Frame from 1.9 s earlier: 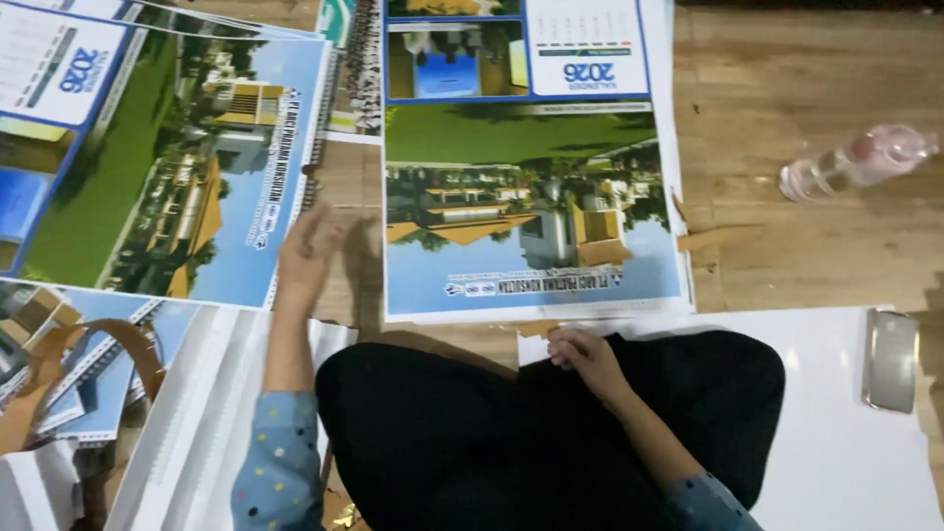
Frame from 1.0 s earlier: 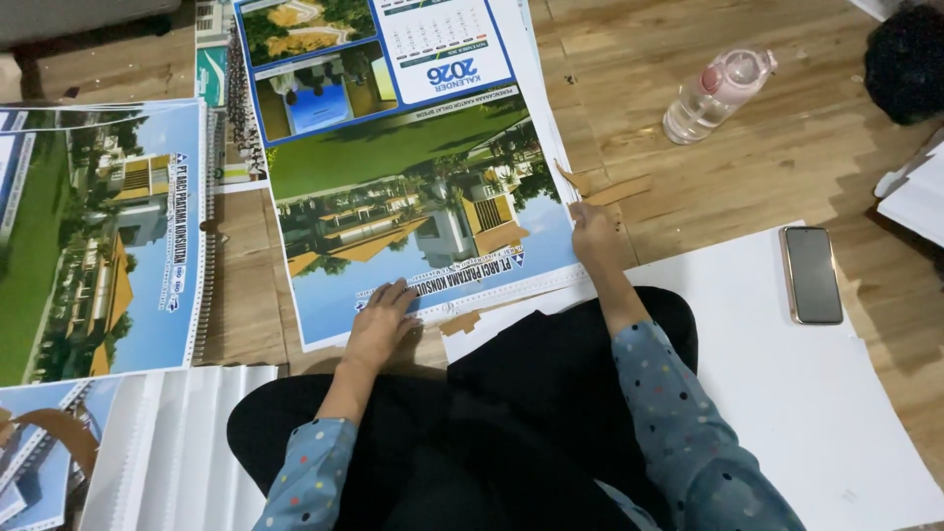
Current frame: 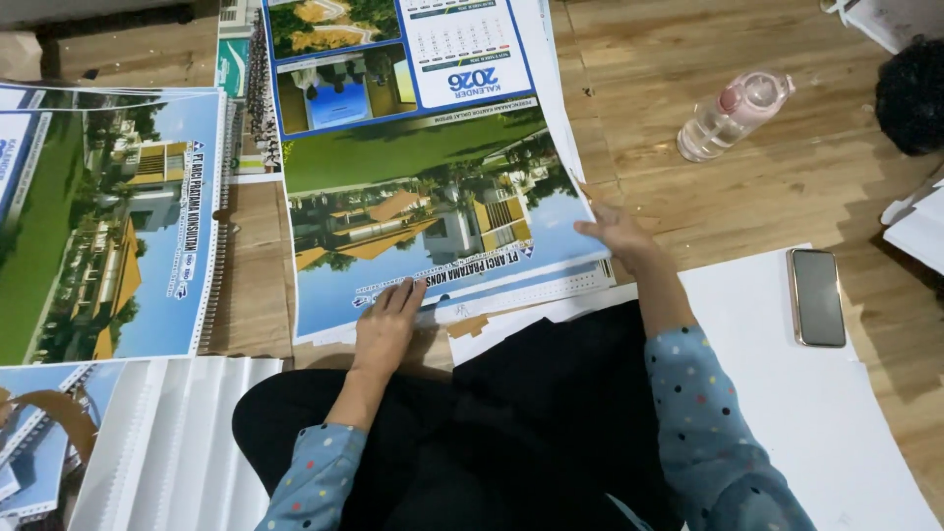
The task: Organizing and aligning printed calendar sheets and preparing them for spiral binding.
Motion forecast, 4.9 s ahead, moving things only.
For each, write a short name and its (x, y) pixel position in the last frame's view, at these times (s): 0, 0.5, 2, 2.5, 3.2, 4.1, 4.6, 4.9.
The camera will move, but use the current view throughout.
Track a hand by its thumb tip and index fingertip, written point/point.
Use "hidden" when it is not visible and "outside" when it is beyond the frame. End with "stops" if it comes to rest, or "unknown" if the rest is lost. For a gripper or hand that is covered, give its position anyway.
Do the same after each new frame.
set of 2026 calendar sheets: (417, 153) (413, 154) (409, 23) (418, 41) (422, 152) (423, 152) (412, 153) (413, 159)
brown tape strip: (621, 216) (618, 221) (783, 232) stops
left hand: (408, 302)/(422, 284) (353, 280)/(311, 260) (74, 47)/outside (267, 173)/(204, 160) (319, 269)/(288, 253) (328, 339)/(287, 288) (256, 347)/(255, 332) (174, 457)/(172, 455)
right hand: (580, 223)/(588, 211) (559, 239)/(557, 220) (665, 48)/(686, 13) (576, 148)/(610, 122) (557, 227)/(579, 211) (562, 297)/(582, 236) (566, 283)/(575, 247) (560, 279)/(573, 245)

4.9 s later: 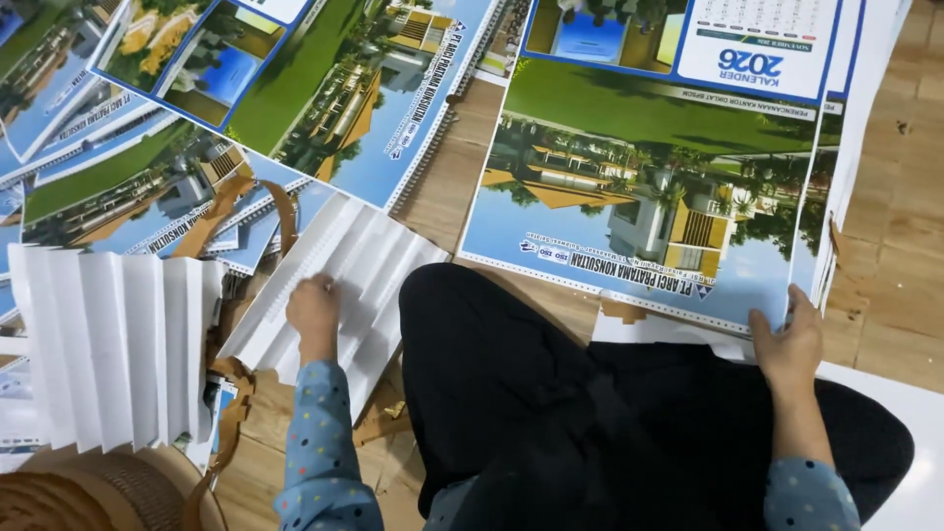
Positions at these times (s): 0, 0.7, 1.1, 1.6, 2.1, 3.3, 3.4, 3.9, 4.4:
white wire binding coil: hidden hidden (507, 247) (645, 334) (644, 344) (660, 342) (658, 341) (666, 343) (701, 359)
left hand: (333, 287)/(331, 284) (349, 290)/(339, 286) (547, 260)/(516, 249) (649, 340)/(640, 341) (638, 333)/(631, 328) (621, 329)/(612, 318) (622, 329)/(614, 322) (714, 353)/(713, 343) (690, 361)/(677, 372)
right hand: (758, 314)/(796, 287) (745, 315)/(780, 291) (763, 331)/(792, 323) (711, 345)/(669, 340) (707, 355)/(686, 360) (700, 344)/(686, 336) (700, 344)/(685, 336) (666, 374)/(672, 382) (698, 349)/(688, 338)

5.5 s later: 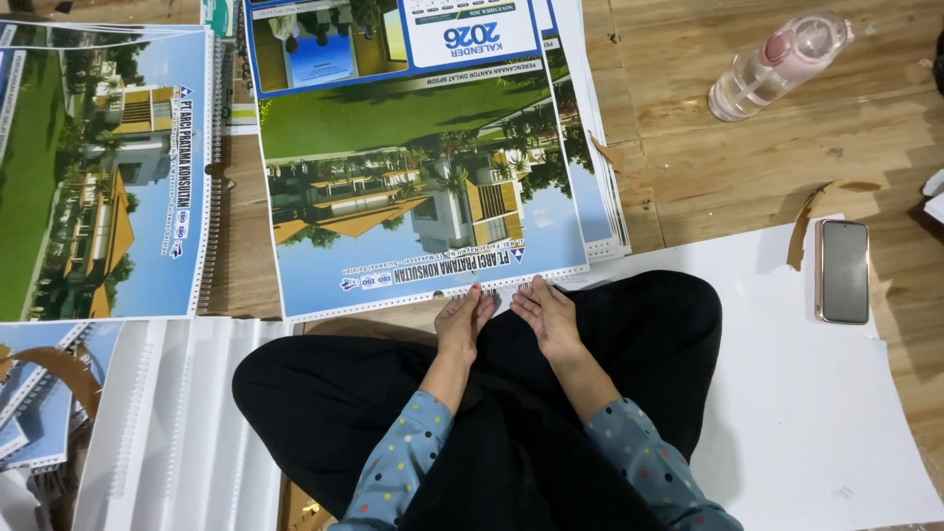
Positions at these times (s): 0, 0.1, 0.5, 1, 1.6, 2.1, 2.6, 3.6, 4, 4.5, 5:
left hand: (478, 283)/(478, 297) (477, 283)/(476, 297) (477, 282)/(478, 298) (477, 283)/(477, 300) (479, 283)/(474, 300) (480, 286)/(474, 301) (459, 293)/(456, 300) (452, 290)/(446, 296) (454, 285)/(445, 301) (458, 298)/(448, 301) (460, 300)/(447, 299)
right hand: (536, 276)/(529, 286) (534, 275)/(528, 286) (532, 274)/(527, 285) (531, 274)/(525, 287) (529, 273)/(526, 289) (553, 273)/(540, 284) (553, 274)/(563, 280) (552, 278)/(558, 278) (554, 278)/(563, 280) (558, 276)/(558, 275) (555, 274)/(558, 274)

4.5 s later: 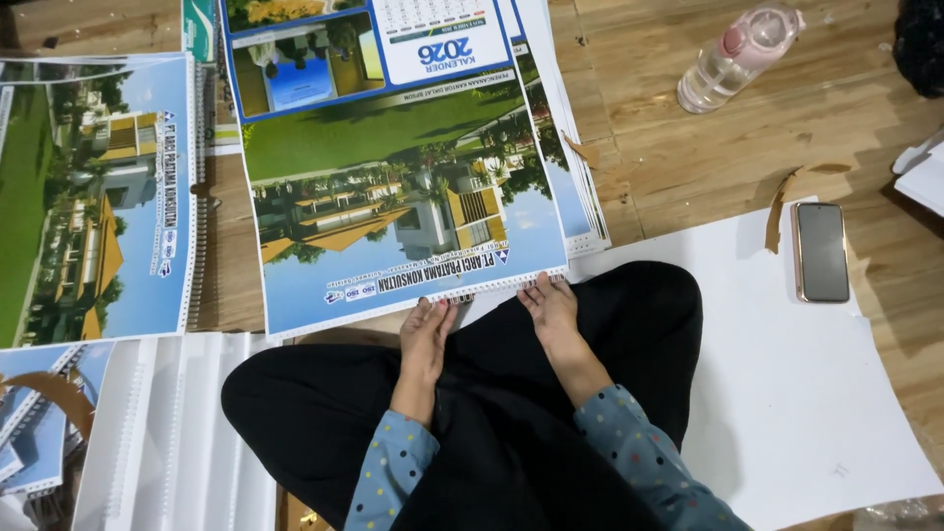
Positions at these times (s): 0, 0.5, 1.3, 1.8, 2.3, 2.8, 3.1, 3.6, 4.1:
white wire binding coil: (499, 285) (497, 285) (494, 284) (498, 283) (496, 287) (497, 288) (497, 289) (503, 294) (513, 326)
left hand: (443, 298)/(434, 302) (446, 301)/(434, 301) (460, 287)/(453, 297) (440, 282)/(450, 289) (444, 293)/(445, 303) (446, 293)/(445, 302) (447, 299)/(444, 302) (435, 306)/(433, 303) (435, 295)/(432, 293)
right hand: (540, 272)/(541, 271) (538, 271)/(541, 271) (528, 268)/(534, 276) (538, 271)/(545, 282) (526, 277)/(531, 285) (528, 278)/(533, 282) (523, 289)/(528, 282) (546, 275)/(571, 276) (560, 269)/(561, 266)

